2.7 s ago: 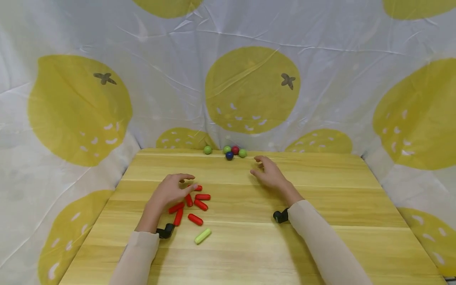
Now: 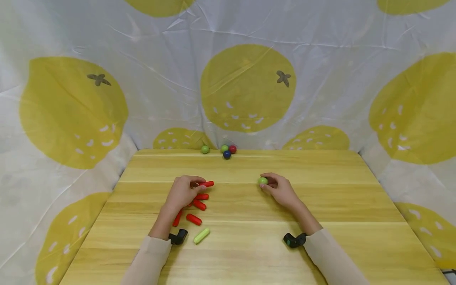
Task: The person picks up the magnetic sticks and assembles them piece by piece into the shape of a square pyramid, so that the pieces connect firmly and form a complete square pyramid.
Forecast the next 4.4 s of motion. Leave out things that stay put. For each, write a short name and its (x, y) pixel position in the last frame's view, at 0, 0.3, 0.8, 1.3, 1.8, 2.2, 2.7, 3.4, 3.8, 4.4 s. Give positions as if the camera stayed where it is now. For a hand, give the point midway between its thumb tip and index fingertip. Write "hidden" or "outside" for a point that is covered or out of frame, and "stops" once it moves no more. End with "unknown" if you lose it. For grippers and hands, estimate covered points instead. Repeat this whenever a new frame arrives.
green magnetic ball: (262, 182) (259, 186) (248, 190) (250, 196) (252, 198) (254, 197) (258, 196) stops
red magnetic stick: (207, 184) (222, 188) (234, 191) (239, 195) (241, 197) (243, 197) (245, 195) stops
light green magnetic stick: (202, 235) (203, 237) (212, 236) stops
left hand: (201, 186) (217, 190) (229, 192) (233, 195) (235, 198) (232, 197) (222, 176) (223, 155) (224, 156) (226, 161)
right hand: (256, 181) (253, 186) (242, 189) (241, 195) (239, 199) (241, 198) (246, 198) stops

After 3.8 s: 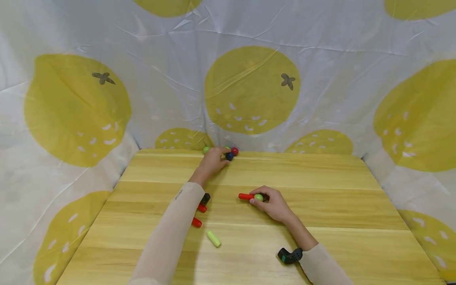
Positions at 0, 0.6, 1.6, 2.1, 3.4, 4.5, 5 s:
green magnetic ball: (258, 198) (259, 198) (260, 198) (260, 198) (258, 229) (261, 227) (262, 226)
red magnetic stick: (246, 196) (247, 196) (247, 196) (248, 197) (254, 215) (259, 213) (259, 214)
blue magnetic ball: (229, 157) (228, 163) (231, 191) (235, 196) (251, 201) (255, 200) (256, 199)
left hand: (226, 157) (228, 162) (228, 194) (233, 198) (240, 200) (206, 150) (204, 153)

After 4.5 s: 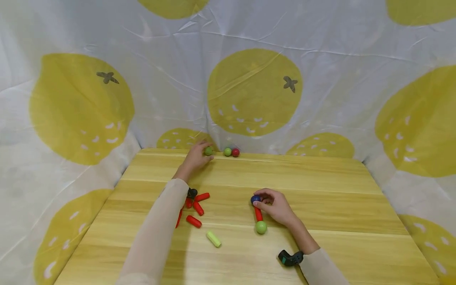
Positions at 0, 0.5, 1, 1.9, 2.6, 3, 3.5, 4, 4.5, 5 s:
red magnetic stick: (202, 196) (202, 196) (202, 196) (205, 196) (228, 195) (239, 199) (243, 202) (245, 199) (249, 199) (250, 199)
left hand: (208, 150) (206, 153) (205, 176) (204, 198) (227, 197) (238, 201) (243, 203) (240, 202) (240, 200) (228, 186)

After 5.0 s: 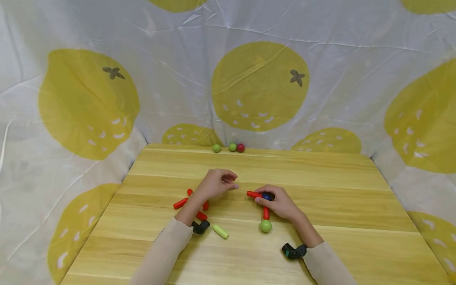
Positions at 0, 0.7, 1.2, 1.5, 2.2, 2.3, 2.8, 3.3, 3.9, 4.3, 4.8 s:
green magnetic ball: (266, 226) (267, 227) (267, 226) (268, 226) (268, 225) (268, 225) (268, 225) (268, 225) (262, 234) (254, 240) (253, 239)
red magnetic stick: (266, 213) (267, 214) (268, 213) (268, 213) (268, 212) (268, 212) (268, 212) (268, 212) (266, 220) (263, 229) (264, 230)
blue magnetic ball: (267, 197) (267, 198) (267, 198) (267, 197) (267, 196) (267, 197) (267, 196) (267, 196) (268, 208) (272, 218) (274, 220)
green magnetic ball: (217, 148) (217, 148) (218, 148) (218, 154) (225, 164) (227, 168) (237, 186) (243, 193) (247, 195) (254, 198) (258, 197)
red magnetic stick: (254, 195) (254, 196) (253, 196) (254, 196) (254, 195) (254, 196) (254, 195) (254, 195) (256, 201) (263, 210) (266, 211)
left hand: (233, 182) (211, 149) (217, 151) (215, 156) (221, 168) (223, 171) (232, 189) (236, 196) (242, 198) stops

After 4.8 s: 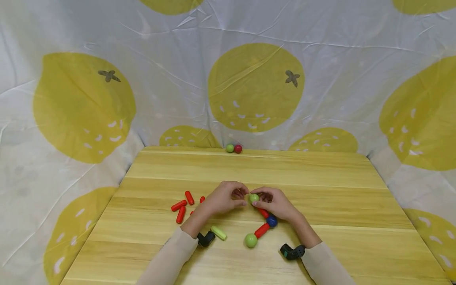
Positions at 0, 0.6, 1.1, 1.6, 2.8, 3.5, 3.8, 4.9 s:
green magnetic ball: (251, 240) (248, 238) (249, 237) (248, 237) (239, 232) (234, 232) stops
red magnetic stick: (261, 230) (261, 229) (261, 228) (260, 229) (253, 228) (248, 232) stops
blue magnetic ball: (271, 221) (271, 221) (271, 221) (271, 221) (265, 224) (263, 231) stops
red magnetic stick: (203, 205) (203, 205) (205, 203) (214, 196) (246, 199) stops
left hand: (243, 200) (207, 197) (201, 205) (208, 197) (239, 201) (242, 202) (241, 201) (226, 151)

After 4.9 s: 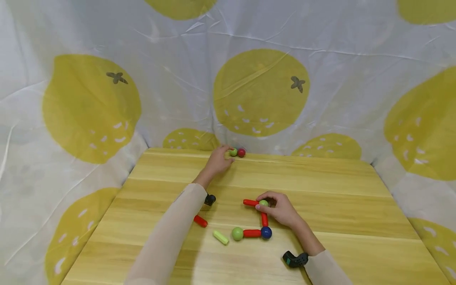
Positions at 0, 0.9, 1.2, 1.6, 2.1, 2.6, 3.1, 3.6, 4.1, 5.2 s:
blue magnetic ball: (266, 233) (267, 232) (267, 232) (267, 231) (268, 232) (265, 242) (270, 245) (272, 240) stops
red magnetic stick: (264, 219) (265, 219) (266, 218) (266, 218) (267, 219) (267, 227) (272, 230) (274, 227) stops
red magnetic stick: (251, 203) (251, 202) (252, 202) (252, 202) (251, 203) (255, 208) (260, 210) (261, 208) stops
green magnetic ball: (233, 152) (227, 159) (229, 169) (231, 188) (239, 202) (244, 206) (249, 207) stops
red magnetic stick: (193, 201) (193, 201) (193, 201) (193, 201) (193, 201) (193, 201) (193, 201) (193, 201) (193, 201) (228, 205)
left hand: (229, 155) (227, 159) (228, 168) (229, 189) (236, 204) (242, 207) (246, 209) (213, 189) (187, 195) (224, 199)

